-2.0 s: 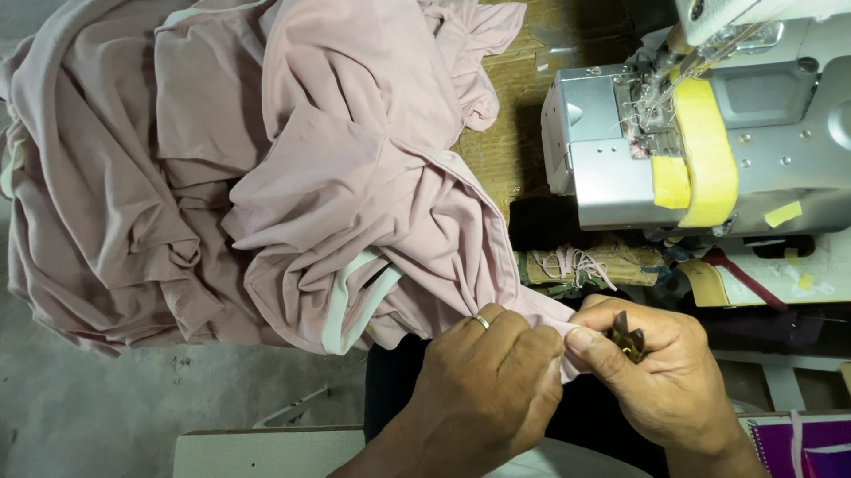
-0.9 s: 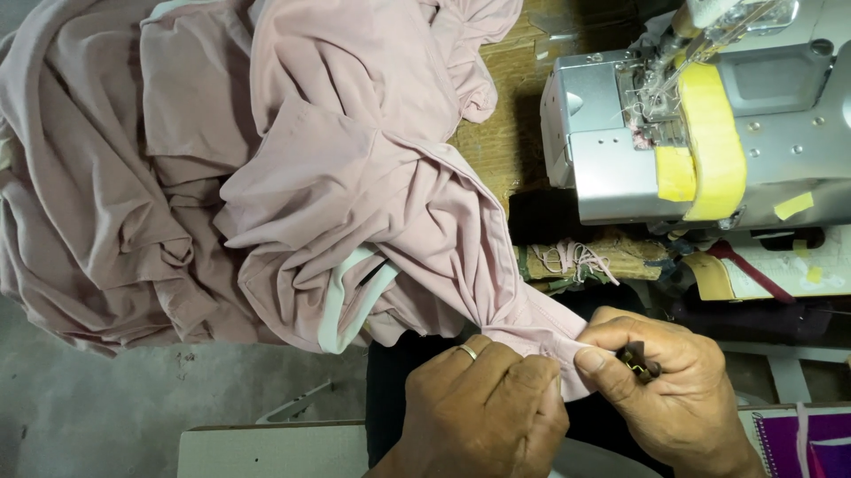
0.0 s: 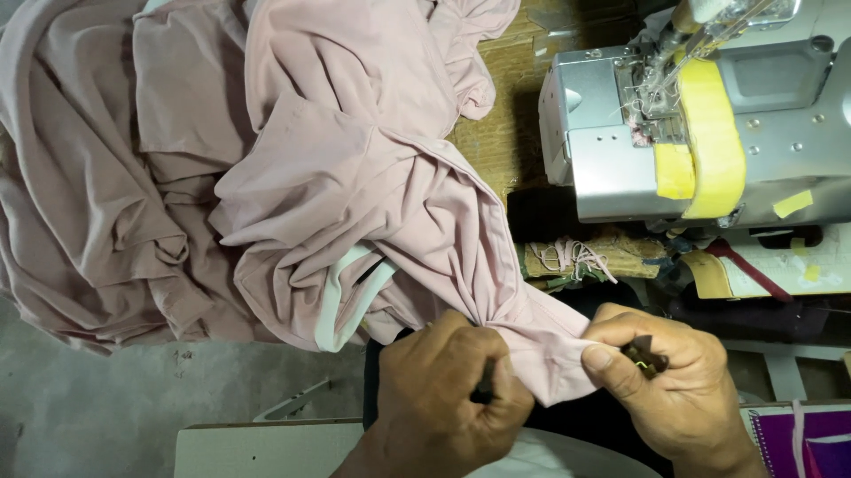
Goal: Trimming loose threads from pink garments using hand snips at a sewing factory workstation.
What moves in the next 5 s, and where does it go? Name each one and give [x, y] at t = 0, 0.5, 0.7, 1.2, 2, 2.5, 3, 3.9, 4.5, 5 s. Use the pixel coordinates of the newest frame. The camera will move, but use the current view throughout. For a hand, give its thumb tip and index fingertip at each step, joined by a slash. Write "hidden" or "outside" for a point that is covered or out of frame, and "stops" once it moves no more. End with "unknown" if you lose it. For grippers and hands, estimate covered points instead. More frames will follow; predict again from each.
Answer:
thread snips with yellow handles: [644, 357] [681, 336] [686, 341] [697, 339] [655, 360] [622, 423] [653, 348] [625, 347] [622, 344] [629, 354]
left hand: [490, 357]/[494, 364] [454, 337]/[454, 348] [442, 307]/[439, 307] [551, 360]/[551, 359] [573, 327]/[599, 322] [557, 308]/[580, 314] [557, 310]/[586, 316] [554, 312]/[561, 355] [558, 317]/[535, 365] [561, 321]/[566, 349]
right hand: [588, 351]/[583, 373] [626, 334]/[616, 355] [628, 340]/[614, 359] [634, 335]/[620, 357] [596, 328]/[592, 309] [573, 383]/[559, 379] [616, 349]/[640, 301] [585, 338]/[615, 312] [587, 336]/[609, 312] [591, 337]/[607, 326]

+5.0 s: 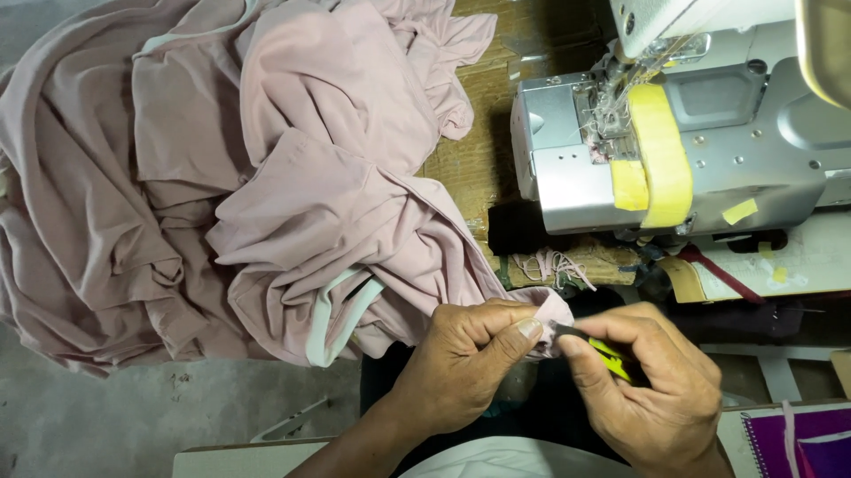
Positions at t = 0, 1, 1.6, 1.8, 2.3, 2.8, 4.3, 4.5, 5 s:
thread snips with yellow handles: [602, 353] hidden [594, 357] [590, 356] [598, 358] [602, 366] [663, 295] [670, 296] [676, 281]
pink T-shirt with white collar: [359, 226] [362, 225] [363, 227] [363, 229] [365, 229] [364, 226] [356, 210] [352, 211] [360, 206]
left hand: [538, 324]/[545, 351] [517, 321]/[538, 329] [508, 324]/[533, 332] [511, 328]/[536, 330] [515, 328]/[539, 332] [520, 340]/[540, 337] [560, 173]/[551, 181] [565, 156]/[548, 179] [592, 158]/[595, 166]
right hand: [567, 338]/[582, 328] [574, 471]/[575, 459] [556, 351]/[571, 326] [555, 348]/[567, 329] [564, 346]/[574, 333] [570, 351]/[575, 343] [616, 300]/[605, 303] [608, 293]/[611, 297] [616, 283]/[613, 282]

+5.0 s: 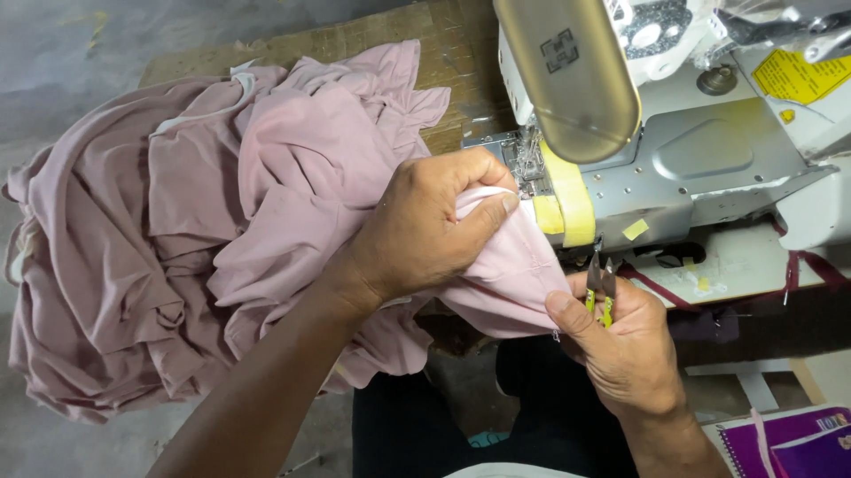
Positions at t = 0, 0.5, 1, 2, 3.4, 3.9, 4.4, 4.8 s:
thread snips with yellow handles: [600, 292] [597, 268] [595, 260] [597, 254] [590, 251] [600, 257] [595, 251] [599, 249]
pink T-shirt with white collar: [335, 246] [331, 226] [337, 222] [331, 223] [334, 219] [341, 228] [334, 232] [334, 230]
left hand: [501, 198]/[507, 204] [495, 158]/[501, 157] [504, 128]/[522, 123] [514, 127]/[525, 121] [511, 123]/[517, 120] [503, 196]/[507, 207] [493, 192]/[501, 202] [489, 191]/[502, 197]
right hand: [553, 298]/[553, 298] [561, 258]/[560, 271] [554, 238]/[553, 281] [551, 234]/[555, 284] [547, 231]/[558, 288] [555, 236]/[567, 281] [554, 231]/[608, 291] [554, 232]/[575, 276]

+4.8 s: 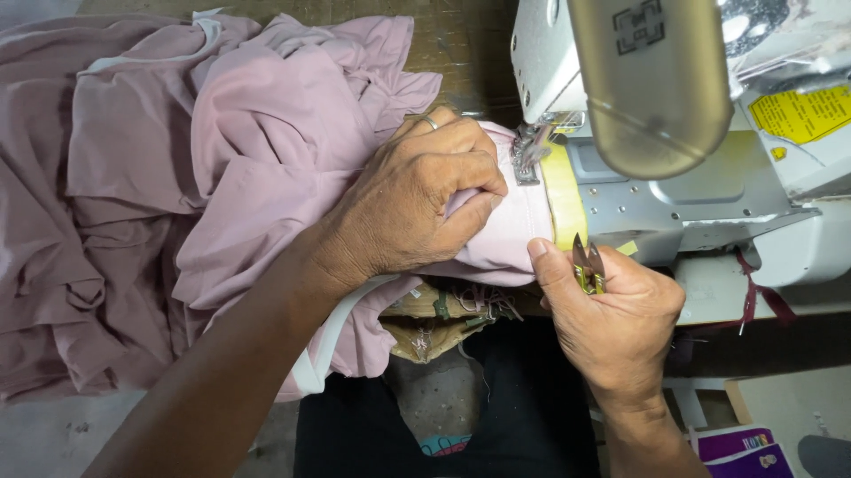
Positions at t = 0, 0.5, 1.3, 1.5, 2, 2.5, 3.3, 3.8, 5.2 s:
thread snips with yellow handles: [588, 267] [597, 269] [600, 270] [595, 267] [602, 268] [602, 266] [548, 356] [544, 347] [514, 217]
pink T-shirt with white collar: [299, 215] [305, 213] [310, 205] [310, 207] [312, 205] [309, 204] [314, 204] [366, 196] [282, 232]
left hand: [482, 191]/[495, 200] [496, 185]/[497, 197] [494, 189]/[507, 185] [492, 190]/[506, 188] [497, 187]/[510, 188] [490, 185]/[507, 185] [493, 144]/[486, 83] [385, 53]/[391, 55] [374, 235]/[361, 279]
right hand: [543, 243]/[559, 292] [551, 241]/[554, 286] [555, 242]/[565, 286] [554, 241]/[570, 287] [559, 246]/[567, 273] [558, 242]/[568, 270] [528, 346]/[533, 366] [528, 337]/[521, 354] [485, 206]/[519, 207]

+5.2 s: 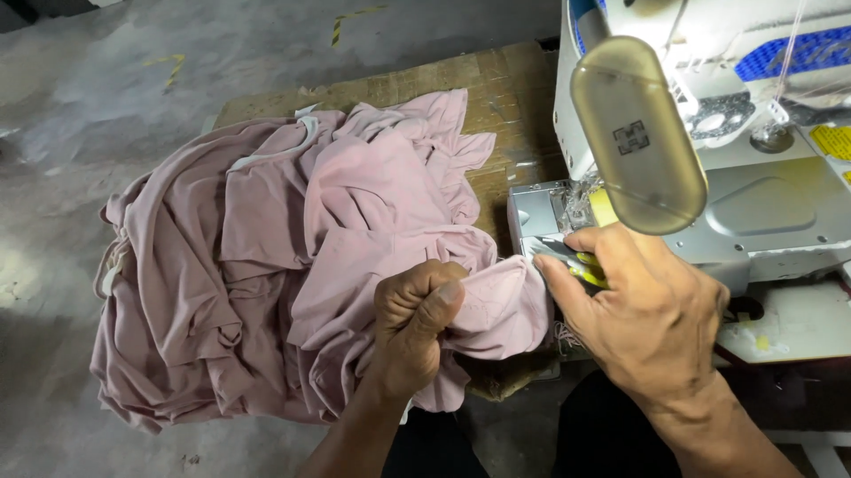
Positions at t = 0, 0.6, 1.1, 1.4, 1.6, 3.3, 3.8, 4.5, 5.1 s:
thread snips with yellow handles: [574, 262] [565, 355] [555, 364] [596, 392] [581, 391] outside outside [564, 459] hidden
pink T-shirt with white collar: [386, 285] [381, 282] [381, 284] [381, 283] [379, 287] outside outside outside [406, 470]
left hand: [456, 284]/[446, 321] [452, 301]/[467, 327] [475, 327]/[481, 355] [472, 324]/[483, 349] [487, 332]/[494, 356] outside unknown
right hand: [547, 253]/[579, 253] [540, 354]/[550, 336] [524, 363]/[536, 352] [570, 391]/[583, 367] [537, 411]/[563, 350] outside/[351, 458] [580, 468]/outside outside/[560, 446] unknown

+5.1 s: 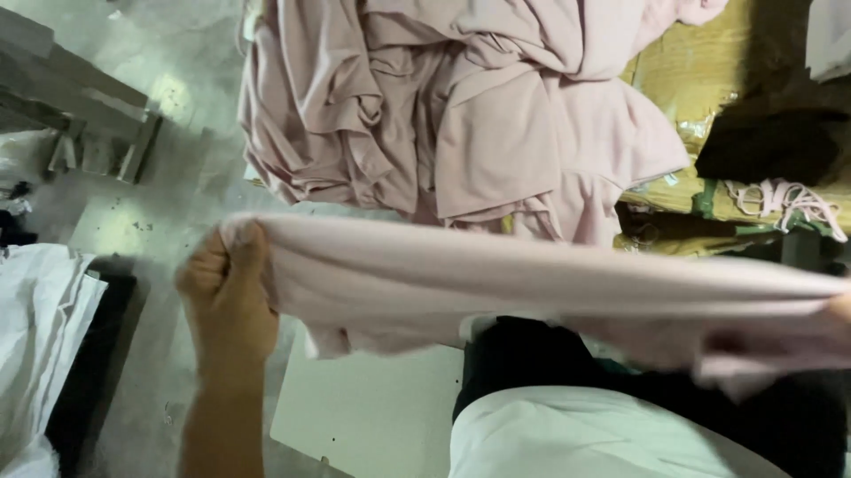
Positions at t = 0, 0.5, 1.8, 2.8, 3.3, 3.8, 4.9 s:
pink T-shirt with white collar: [532, 289] [416, 213] [340, 359] hidden hidden hidden [353, 301]
pink T-shirt with white collar: [512, 29] [512, 29] [512, 29] outside outside outside [572, 25]
left hand: [254, 228]/[269, 256] [16, 201]/[15, 220] [425, 339]/[417, 333] outside outside outside [467, 121]/[427, 74]

